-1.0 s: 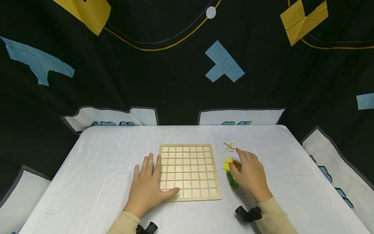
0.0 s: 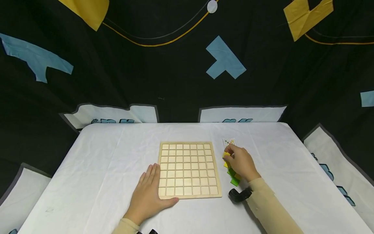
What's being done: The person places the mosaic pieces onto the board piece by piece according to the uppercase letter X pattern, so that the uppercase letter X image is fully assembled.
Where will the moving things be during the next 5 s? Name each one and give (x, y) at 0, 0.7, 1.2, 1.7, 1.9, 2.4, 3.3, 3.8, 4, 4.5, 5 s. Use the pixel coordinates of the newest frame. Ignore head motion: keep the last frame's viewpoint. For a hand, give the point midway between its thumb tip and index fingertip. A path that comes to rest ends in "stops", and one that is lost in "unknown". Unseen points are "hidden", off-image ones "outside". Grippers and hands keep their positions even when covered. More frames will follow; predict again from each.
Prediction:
yellow square tile: (227, 154) (201, 150) stops
yellow square tile: (226, 165) hidden hidden (227, 164) (227, 163) (206, 157) (195, 158) stops
orange square tile: (236, 161) (236, 161) (236, 161) (236, 161) (236, 161) (236, 161) (236, 161) (235, 161) (236, 161) (207, 159) (188, 164)
right hand: (218, 155) (194, 150) (203, 150) (222, 161) (222, 164) (201, 157) (199, 158) (231, 159) (230, 161) (201, 160) (182, 164)

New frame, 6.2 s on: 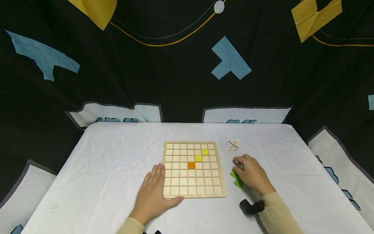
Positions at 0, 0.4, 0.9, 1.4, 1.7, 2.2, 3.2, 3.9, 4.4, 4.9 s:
yellow square tile: (238, 168) (238, 167) (213, 163) (185, 170) (184, 171) stops
yellow square tile: (242, 177) (242, 177) (242, 177) (242, 177) (242, 177) (242, 177) (242, 177) (242, 177) (243, 177) (223, 168)
right hand: (227, 164) (230, 167) (205, 164) (178, 170) (177, 171) (178, 174) (186, 173) (233, 174) (236, 177) (216, 167)

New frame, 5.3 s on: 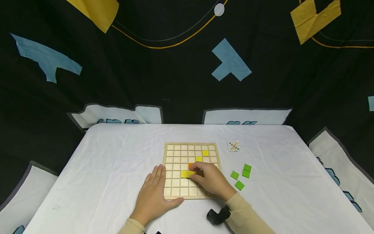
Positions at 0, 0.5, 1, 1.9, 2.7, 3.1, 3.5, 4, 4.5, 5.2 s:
yellow square tile: (191, 174) (175, 180) stops
green square tile: (247, 168) (247, 168) (247, 168) (247, 168) (246, 166) (216, 155) (188, 153) (177, 153) stops
right hand: (185, 174) (171, 179) (172, 182) (219, 169) (241, 165) (212, 155) (184, 152) (173, 153) (172, 156) (202, 163)

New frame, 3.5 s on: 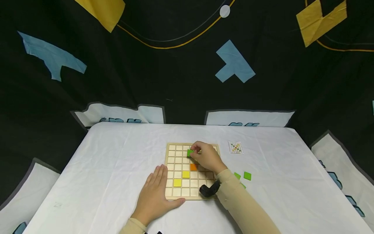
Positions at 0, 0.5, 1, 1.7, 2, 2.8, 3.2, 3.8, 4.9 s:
green square tile: (190, 153) (180, 154) stops
green square tile: (237, 176) (237, 176) (237, 176) hidden hidden (218, 162) (192, 156) (186, 158) (186, 160)
right hand: (186, 152) (175, 153) (174, 156) (204, 164) (226, 171) (210, 162) (185, 157) (179, 158) (220, 162)

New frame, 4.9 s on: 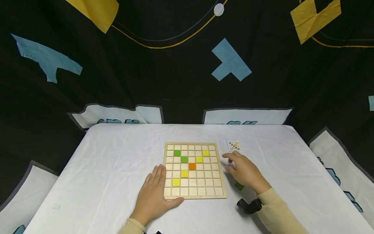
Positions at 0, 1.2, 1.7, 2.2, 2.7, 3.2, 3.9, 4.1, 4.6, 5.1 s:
green square tile: hidden (227, 169) (202, 172) (200, 173) stops
green square tile: (239, 186) (239, 186) (239, 186) (239, 186) (239, 186) (239, 186) (240, 186) (239, 186) (233, 182) (214, 181)
right hand: (218, 161) (221, 169) (197, 172) (195, 173) (196, 175) (212, 175) (234, 187) (232, 186) (226, 180) (208, 180)

